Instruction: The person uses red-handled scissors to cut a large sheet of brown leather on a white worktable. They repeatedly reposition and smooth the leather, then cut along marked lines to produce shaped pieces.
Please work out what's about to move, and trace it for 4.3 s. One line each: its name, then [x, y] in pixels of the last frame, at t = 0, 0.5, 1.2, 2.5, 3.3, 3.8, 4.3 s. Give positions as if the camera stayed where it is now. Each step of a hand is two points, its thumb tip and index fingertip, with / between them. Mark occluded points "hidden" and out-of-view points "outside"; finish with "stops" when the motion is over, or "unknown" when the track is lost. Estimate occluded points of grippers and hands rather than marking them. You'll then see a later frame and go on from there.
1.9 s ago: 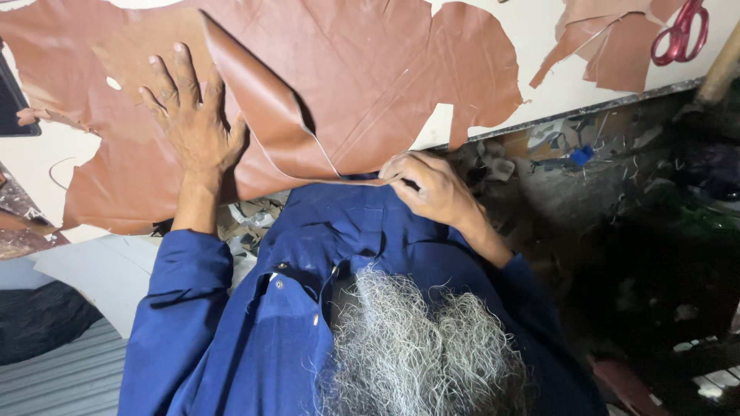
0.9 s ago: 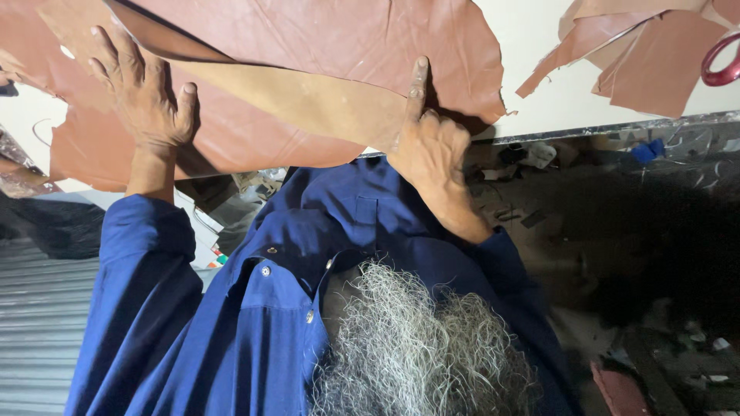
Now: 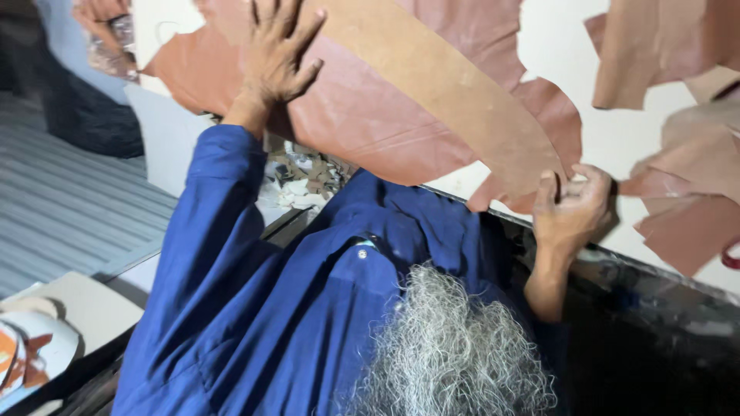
red-handled scissors: [732, 254] [732, 254] [732, 254] [587, 280] [545, 252] [541, 242] [528, 202]
curved tan leather strip: [422, 64] [429, 70] [521, 154] stops
large brown leather sheet: [370, 104] [370, 104] [370, 104] [444, 154] [445, 159] [439, 159] [327, 88]
left hand: [329, 59]/[328, 3] [326, 64]/[328, 15] [321, 69]/[318, 22] [516, 220]/[512, 210] [514, 218]/[519, 209] [516, 220]/[517, 212] [515, 209]/[519, 201]
right hand: [548, 178]/[574, 171] [571, 168]/[588, 175] [666, 219]/[688, 208] [635, 316]/[629, 315] [560, 281]/[574, 288] [559, 272]/[578, 285] [558, 213]/[577, 229]

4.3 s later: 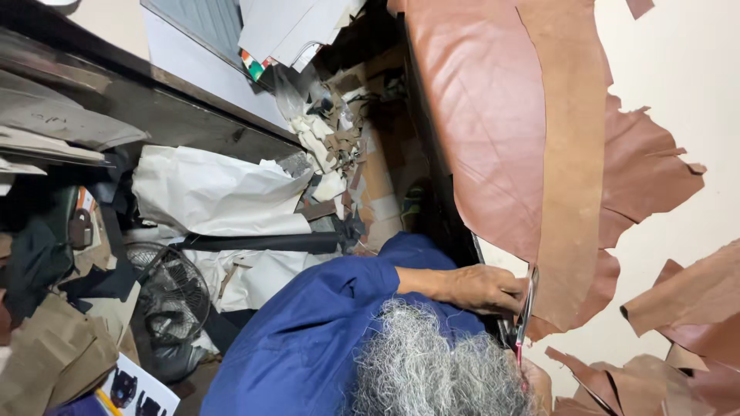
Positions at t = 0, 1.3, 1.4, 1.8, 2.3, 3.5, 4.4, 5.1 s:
red-handled scissors: [524, 321] [534, 301] [536, 298] [542, 287] [546, 264] [557, 192] [563, 145] [565, 115]
large brown leather sheet: [491, 116] [504, 215] [503, 213] [506, 217] [510, 203] [506, 167] [499, 148] [497, 132]
left hand: [508, 317]/[519, 315] [503, 311]/[489, 297] [499, 272]/[472, 267] [474, 166]/[474, 190] [486, 169]/[484, 192] [487, 170]/[486, 192] [487, 172]/[485, 194] [487, 176]/[486, 198]
right hand: [506, 347]/[504, 368] [515, 327]/[514, 348] [518, 325]/[515, 346] [524, 312]/[524, 333] [531, 292]/[534, 314] [547, 225]/[550, 250] [558, 176]/[564, 205] [555, 150]/[569, 171]

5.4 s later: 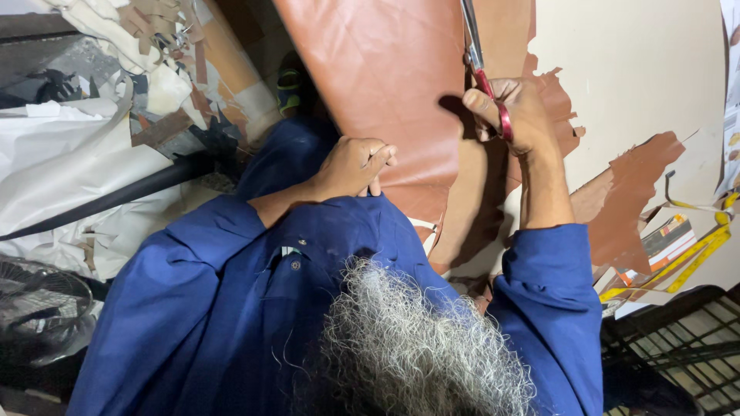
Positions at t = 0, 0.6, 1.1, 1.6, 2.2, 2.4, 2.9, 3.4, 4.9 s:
red-handled scissors: [476, 60] [475, 25] [455, 22] outside outside outside outside outside [458, 274]
curved tan leather strip: [503, 52] [503, 52] [503, 52] [503, 52] [503, 52] [503, 52] [503, 52] [503, 52] [467, 130]
large brown leather sheet: [393, 75] [386, 68] [368, 3] outside outside outside outside [439, 51] [530, 139]
left hand: [392, 150]/[391, 165] [393, 141]/[393, 157] [351, 9]/[348, 8] outside outside outside outside outside unknown
right hand: [466, 95]/[480, 117] [460, 61]/[487, 84] [424, 73]/[465, 90] [329, 1]/[340, 51] outside outside outside outside [433, 254]/[426, 269]

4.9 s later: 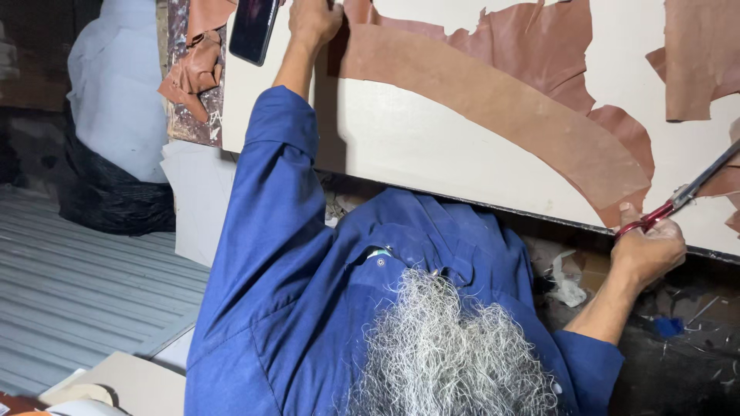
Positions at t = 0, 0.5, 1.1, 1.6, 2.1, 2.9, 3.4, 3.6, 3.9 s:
red-handled scissors: [682, 196] [684, 197] [691, 195] [701, 194] [681, 204] [567, 243] [574, 241] [593, 236] [588, 238]
curved tan leather strip: [503, 104] [493, 97] [486, 91] stops
large brown leather sheet: [543, 52] [518, 41] [559, 72] stops
right hand: [623, 205]/[636, 224] [631, 202]/[649, 225] [634, 200]/[649, 228] [627, 197]/[650, 224] [619, 199]/[641, 230] [547, 270]/[519, 266] [550, 246]/[527, 258] [573, 241]/[544, 249] [563, 238]/[541, 249]

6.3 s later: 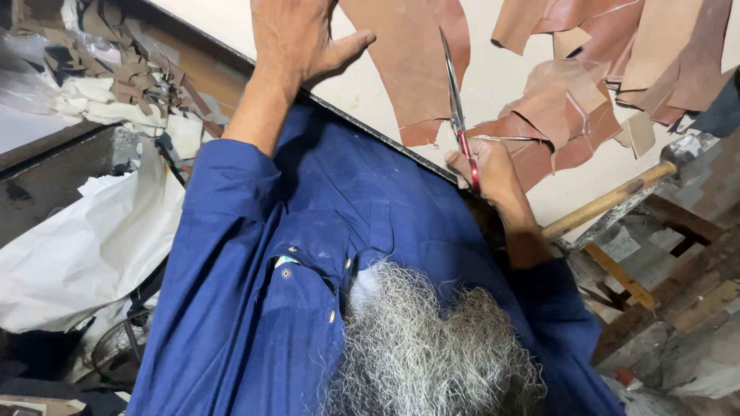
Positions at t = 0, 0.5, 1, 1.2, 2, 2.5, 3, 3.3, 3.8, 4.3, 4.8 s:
red-handled scissors: [457, 118] [455, 91] [449, 56] [444, 47] outside outside outside outside outside outside outside
right hand: [447, 152]/[455, 165] [446, 128]/[462, 144] [439, 99]/[462, 115] [435, 92]/[462, 107] [411, 29]/[451, 46] outside/[432, 0] outside outside outside outside outside

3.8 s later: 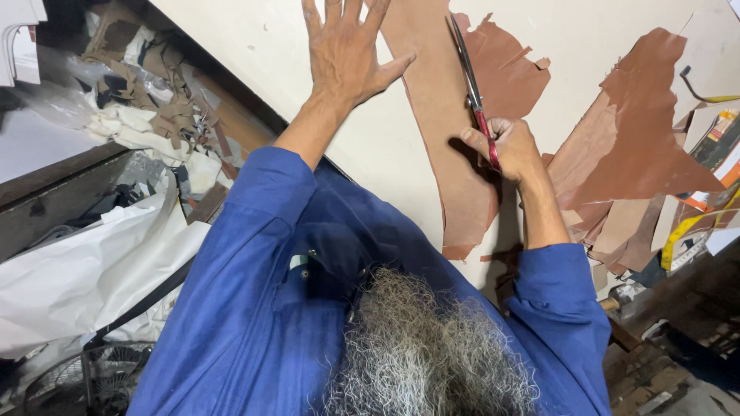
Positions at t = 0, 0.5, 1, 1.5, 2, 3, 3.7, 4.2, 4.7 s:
red-handled scissors: [475, 102] [473, 87] [471, 68] [470, 48] [463, 24] outside outside outside outside
left hand: [409, 56]/outside [414, 58]/outside [417, 59]/outside [417, 64]/outside [420, 66]/outside [421, 64]/outside [422, 62]/outside outside outside
right hand: [464, 136]/[485, 152] [461, 124]/[482, 139] [459, 109]/[481, 123] [458, 88]/[487, 102] [452, 69]/[482, 80] [433, 26]/[463, 41] outside/[456, 1] [485, 10]/outside [430, 91]/[442, 71]

